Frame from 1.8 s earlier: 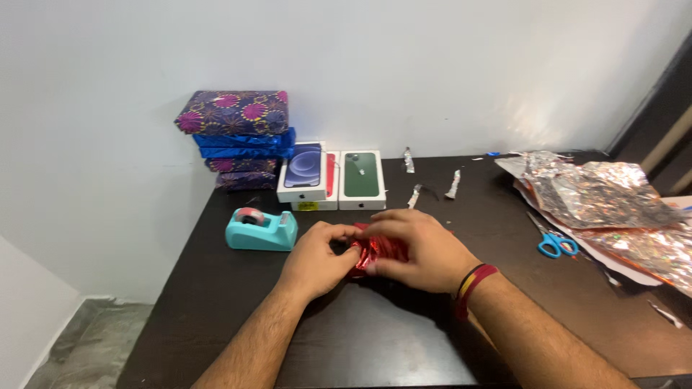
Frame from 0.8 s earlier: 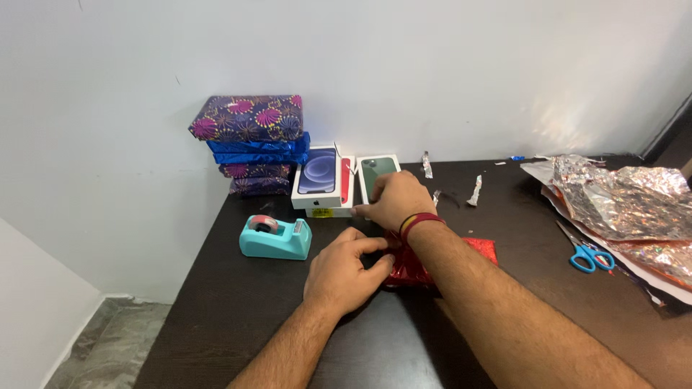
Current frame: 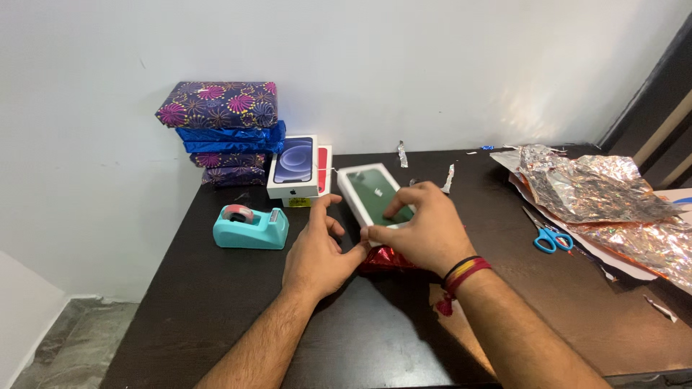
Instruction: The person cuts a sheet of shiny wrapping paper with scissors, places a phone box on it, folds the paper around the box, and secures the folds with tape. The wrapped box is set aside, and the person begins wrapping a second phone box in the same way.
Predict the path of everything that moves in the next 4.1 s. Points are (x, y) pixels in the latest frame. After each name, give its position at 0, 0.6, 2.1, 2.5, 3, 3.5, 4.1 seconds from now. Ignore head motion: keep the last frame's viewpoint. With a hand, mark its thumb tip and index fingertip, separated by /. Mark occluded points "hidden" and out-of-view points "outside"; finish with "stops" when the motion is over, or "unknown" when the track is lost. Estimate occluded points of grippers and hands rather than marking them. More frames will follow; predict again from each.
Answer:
piece of clear tape: hidden hidden hidden (271, 200) (284, 209) (291, 202) (397, 141)
left hand: (366, 248)/(334, 199) (309, 219)/(310, 207) (236, 199)/(245, 199) (244, 200)/(246, 201) (271, 206)/(245, 204) (265, 209)/(242, 202) (313, 223)/(317, 202)
right hand: (366, 237)/(393, 223) (379, 213)/(385, 210) (264, 208)/(271, 209) (280, 202)/(289, 206) (287, 206)/(289, 214) (295, 203)/(300, 212) (378, 214)/(391, 144)

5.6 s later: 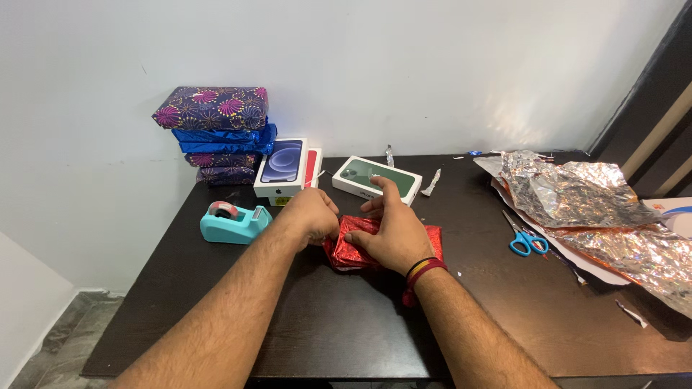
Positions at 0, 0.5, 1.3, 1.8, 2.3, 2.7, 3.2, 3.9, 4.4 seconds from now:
red foil-wrapped box: (381, 243) (384, 244) (371, 286) (372, 282) (373, 285) (373, 288) (373, 285) (371, 292) (372, 294)
piece of clear tape: hidden hidden hidden (418, 171) hidden hidden hidden (378, 223) (392, 237)
left hand: (337, 235)/(337, 216) (343, 232)/(328, 210) (366, 228)/(373, 205) (364, 222)/(370, 205) (369, 222)/(374, 210) (377, 222)/(375, 210) (371, 226)/(376, 208) (372, 225)/(369, 220) (372, 226)/(366, 214)
right hand: (346, 238)/(374, 179) (345, 235)/(375, 178) (385, 236)/(428, 196) (393, 225)/(417, 180) (389, 221)/(415, 185) (386, 224)/(412, 184) (391, 229)/(410, 183) (388, 243)/(390, 184) (393, 252)/(404, 197)

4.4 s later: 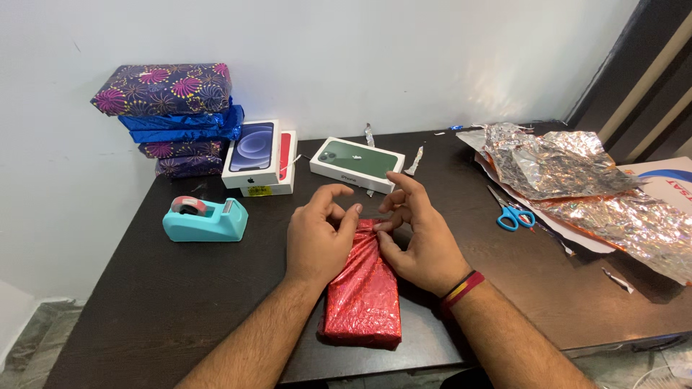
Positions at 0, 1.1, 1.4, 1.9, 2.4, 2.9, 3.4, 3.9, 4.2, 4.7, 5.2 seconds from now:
red foil-wrapped box: (362, 283) (364, 280) (363, 280) (364, 285) (364, 280) (363, 279) (360, 258) (356, 225) (351, 222) (357, 213) (357, 213)
piece of clear tape: (378, 219) (371, 217) (363, 221) hidden hidden hidden hidden hidden hidden hidden hidden
left hand: (356, 209)/(349, 197) (339, 221)/(348, 223) (337, 218)/(347, 224) (336, 218)/(348, 223) (350, 218)/(344, 223) (350, 225)/(348, 213) (343, 224)/(330, 201) (321, 219)/(308, 220) (308, 247)/(308, 212) (276, 238)/(289, 208) (176, 180)/(177, 174)
right hand: (380, 235)/(388, 176) (384, 210)/(379, 226) (370, 220)/(371, 231) (362, 225)/(377, 236) (368, 231)/(406, 227) (400, 231)/(404, 221) (379, 239)/(394, 206) (377, 270)/(367, 233) (382, 271)/(381, 219) (407, 234)/(386, 206) (237, 199)/(236, 198)

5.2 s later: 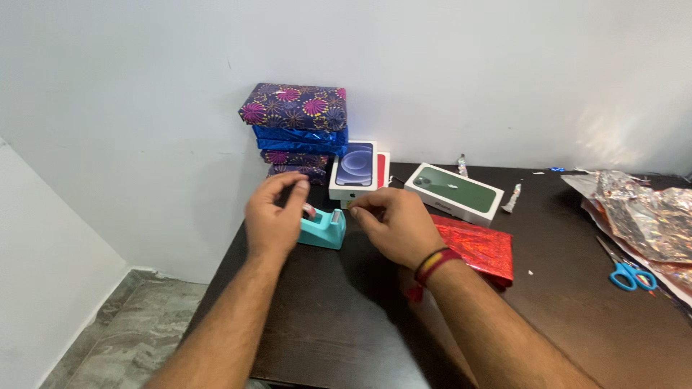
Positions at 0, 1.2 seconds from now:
left hand: (306, 185)/(305, 179) (331, 196)/(327, 193)
right hand: (356, 211)/(352, 209) (347, 197)/(350, 184)

